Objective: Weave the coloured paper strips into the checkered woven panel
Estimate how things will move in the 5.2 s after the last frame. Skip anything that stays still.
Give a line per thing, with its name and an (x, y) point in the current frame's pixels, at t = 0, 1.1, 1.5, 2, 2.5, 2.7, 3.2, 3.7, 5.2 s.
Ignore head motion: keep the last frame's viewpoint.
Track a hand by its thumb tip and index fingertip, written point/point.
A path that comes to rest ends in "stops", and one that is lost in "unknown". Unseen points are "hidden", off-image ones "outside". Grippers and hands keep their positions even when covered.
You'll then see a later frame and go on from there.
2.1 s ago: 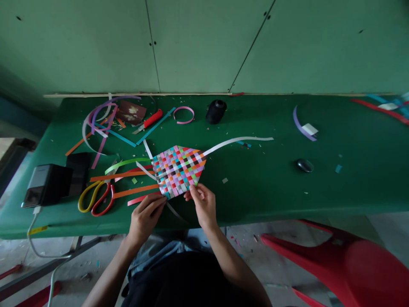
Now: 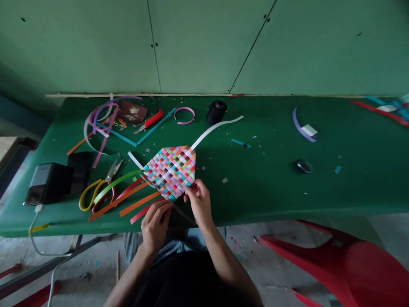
left hand: (169, 208)/(173, 205) (156, 209)/(163, 202) (157, 209)/(163, 202) (150, 207)/(157, 202) (152, 205)/(158, 204) (153, 206)/(158, 202) (153, 205)/(158, 203) (156, 203)/(159, 202) (150, 210)/(156, 201)
right hand: (184, 185)/(188, 187) (188, 194)/(189, 184) (186, 194)/(179, 193) (182, 194)/(177, 194) (182, 194)/(176, 195) (182, 194)/(176, 195) (183, 194)/(176, 195) (182, 195)/(176, 195) (182, 195)/(176, 191)

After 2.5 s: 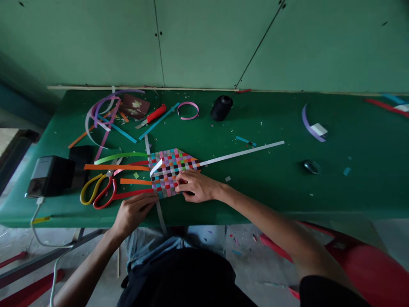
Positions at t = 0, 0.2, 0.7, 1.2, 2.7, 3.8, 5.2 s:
checkered woven panel of coloured strips: (172, 172) (172, 172) (173, 172) (172, 172) (173, 173) (176, 181) (173, 190)
left hand: (153, 201)/(159, 200) (154, 202)/(159, 199) (154, 202)/(159, 199) (157, 200)/(161, 199) (151, 207)/(157, 198) (150, 215)/(150, 213) (160, 219)/(165, 227)
right hand: (184, 191)/(178, 192) (184, 192)/(178, 192) (184, 191)/(178, 193) (184, 192)/(178, 193) (184, 192)/(178, 188) (186, 221)/(180, 197) (189, 211)/(184, 203)

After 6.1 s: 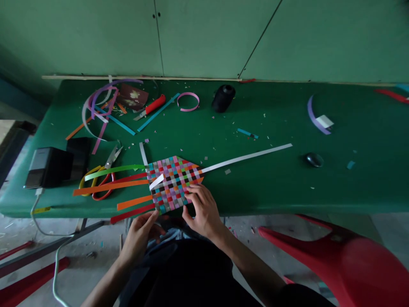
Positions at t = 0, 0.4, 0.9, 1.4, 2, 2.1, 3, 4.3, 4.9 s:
checkered woven panel of coloured strips: (172, 182) (171, 181) (169, 180) (169, 180) (171, 168) (172, 171) (176, 179) (187, 170) (186, 171)
left hand: (160, 211)/(163, 216) (159, 210)/(162, 215) (160, 209)/(163, 214) (159, 208)/(162, 213) (150, 198)/(151, 192) (158, 198)/(162, 190) (166, 206)/(170, 203) (169, 176)/(165, 165) (169, 175)/(164, 166)
right hand: (187, 205)/(184, 198) (187, 202)/(184, 198) (184, 202)/(180, 195) (183, 201)/(180, 195) (175, 191)/(175, 177) (175, 195)/(175, 179) (171, 208)/(166, 198) (172, 148)/(163, 142) (171, 149)/(162, 145)

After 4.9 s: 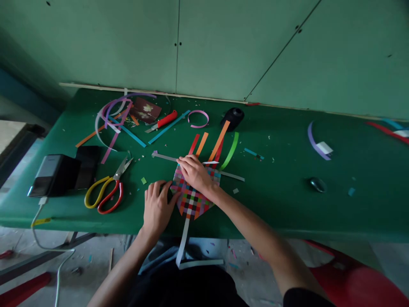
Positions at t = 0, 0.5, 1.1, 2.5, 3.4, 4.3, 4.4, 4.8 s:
checkered woven panel of coloured strips: (195, 188) (195, 190) (197, 190) (198, 198) stops
left hand: (177, 191)/(172, 181) (175, 191)/(171, 184) (178, 190)/(178, 187) (181, 187)/(183, 179) (178, 193)/(178, 179) (181, 197)/(182, 186) stops
right hand: (180, 165)/(172, 160) (178, 172)/(170, 168) (182, 181)/(172, 179) (188, 168)/(173, 166) (187, 167)/(176, 166) (186, 167)/(181, 169) stops

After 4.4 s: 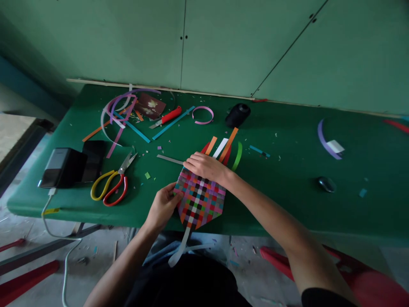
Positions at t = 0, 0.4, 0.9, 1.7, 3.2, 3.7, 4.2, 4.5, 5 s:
checkered woven panel of coloured strips: (200, 195) (200, 195) (200, 196) (199, 202) (199, 186) stops
left hand: (184, 192)/(185, 182) (185, 192)/(186, 183) (186, 191)/(187, 184) (181, 201)/(178, 184) (187, 194)/(189, 181) (181, 199)/(180, 189) (181, 197)/(182, 189) stops
right hand: (190, 163)/(185, 166) (191, 163)/(183, 165) (191, 165)/(182, 168) (188, 174)/(179, 163) (184, 167)/(174, 160) (184, 168)/(173, 160) (181, 170)/(173, 161) (182, 180)/(174, 163) (180, 181)/(174, 166)

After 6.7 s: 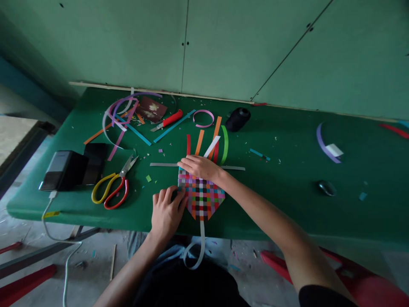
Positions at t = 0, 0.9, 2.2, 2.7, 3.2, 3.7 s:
left hand: (184, 197)/(185, 189) (184, 197)/(185, 189) (183, 199)/(184, 190) (180, 204)/(183, 194) stops
right hand: (186, 165)/(177, 165) (186, 162)/(178, 164) (184, 175)/(175, 172) (181, 185)/(176, 181) (185, 171)/(175, 161) (184, 173)/(175, 164)

